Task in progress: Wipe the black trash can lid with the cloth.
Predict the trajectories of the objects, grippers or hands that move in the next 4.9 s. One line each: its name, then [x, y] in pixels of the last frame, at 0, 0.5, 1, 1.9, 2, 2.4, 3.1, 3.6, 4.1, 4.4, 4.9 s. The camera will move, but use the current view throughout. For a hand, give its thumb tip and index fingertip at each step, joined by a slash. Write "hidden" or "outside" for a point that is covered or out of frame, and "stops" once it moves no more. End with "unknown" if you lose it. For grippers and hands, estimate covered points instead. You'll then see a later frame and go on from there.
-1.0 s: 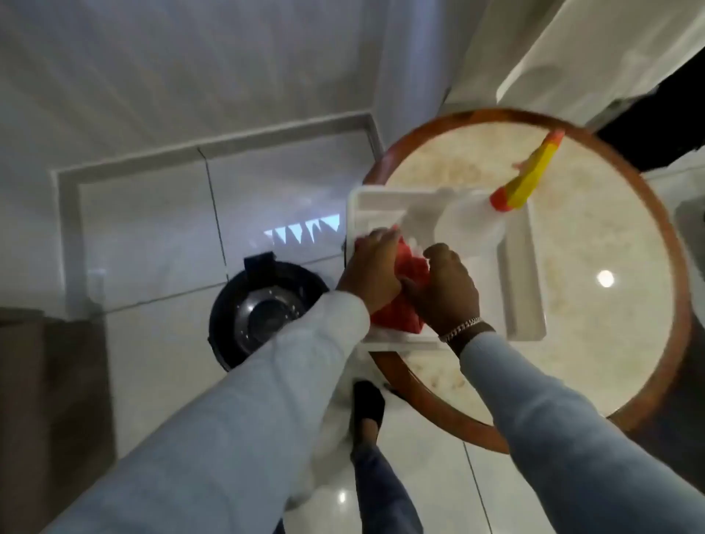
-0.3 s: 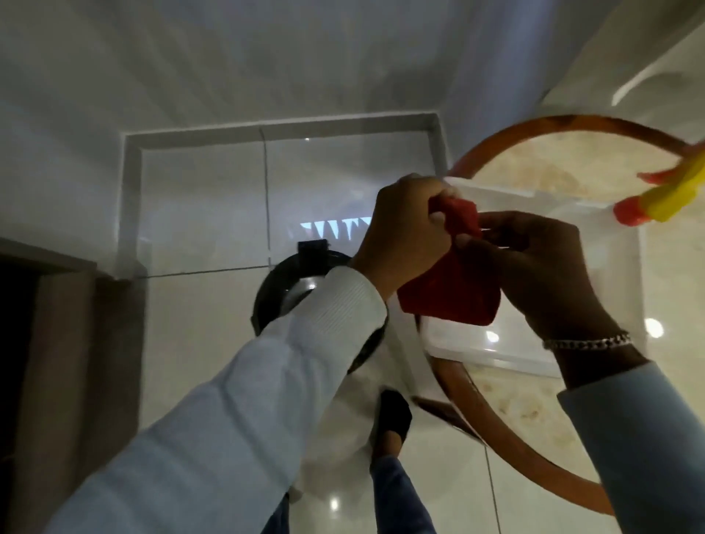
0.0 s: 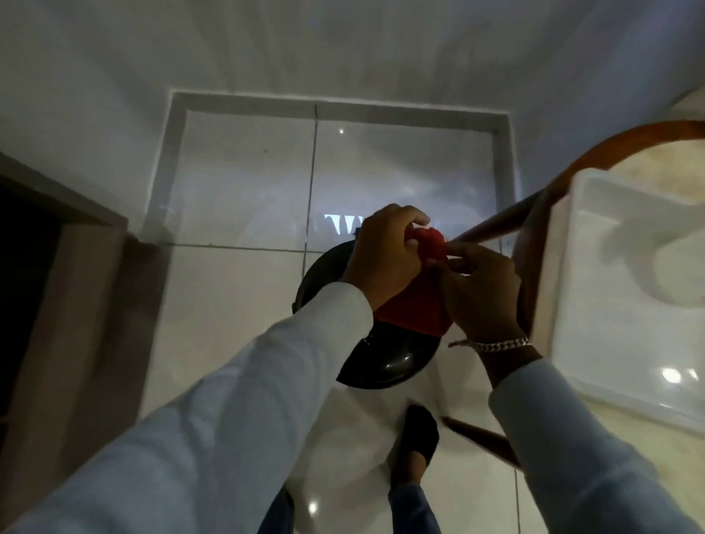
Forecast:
red cloth: [421, 286] [378, 297] [389, 288] [380, 321] [390, 316] [395, 301] [393, 306] [382, 300] [350, 316] [352, 307] [344, 307]
left hand: [418, 238]/[425, 215] [327, 290]/[325, 263] [333, 289]/[332, 264] [332, 288]/[329, 264] [333, 288]/[330, 264] [334, 288]/[331, 264] [334, 287]/[331, 264] [334, 289]/[331, 266] [311, 292]/[302, 268] [370, 320]/[366, 288] [350, 315]/[350, 286]
right hand: [428, 255]/[435, 243] [365, 291]/[382, 262] [371, 288]/[388, 265] [359, 331]/[370, 307] [373, 322]/[385, 300] [379, 300]/[391, 283] [377, 308]/[389, 287] [364, 304]/[374, 284] [367, 299]/[372, 274] [397, 295]/[401, 273] [393, 296]/[399, 274]

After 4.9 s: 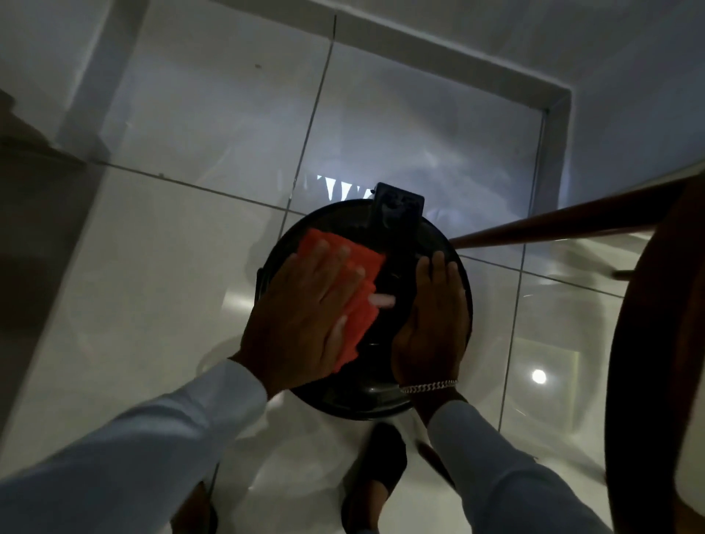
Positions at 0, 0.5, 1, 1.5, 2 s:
red cloth: [334, 295] [322, 294] [312, 286] [372, 396] [395, 377]
left hand: [341, 310]/[349, 265] [340, 302]/[334, 256] [320, 297]/[319, 253] [366, 400]/[351, 336] [337, 270]/[349, 227]
right hand: [411, 294]/[426, 261] [407, 289]/[423, 259] [411, 289]/[423, 256] [448, 315]/[458, 280] [357, 390]/[396, 348]

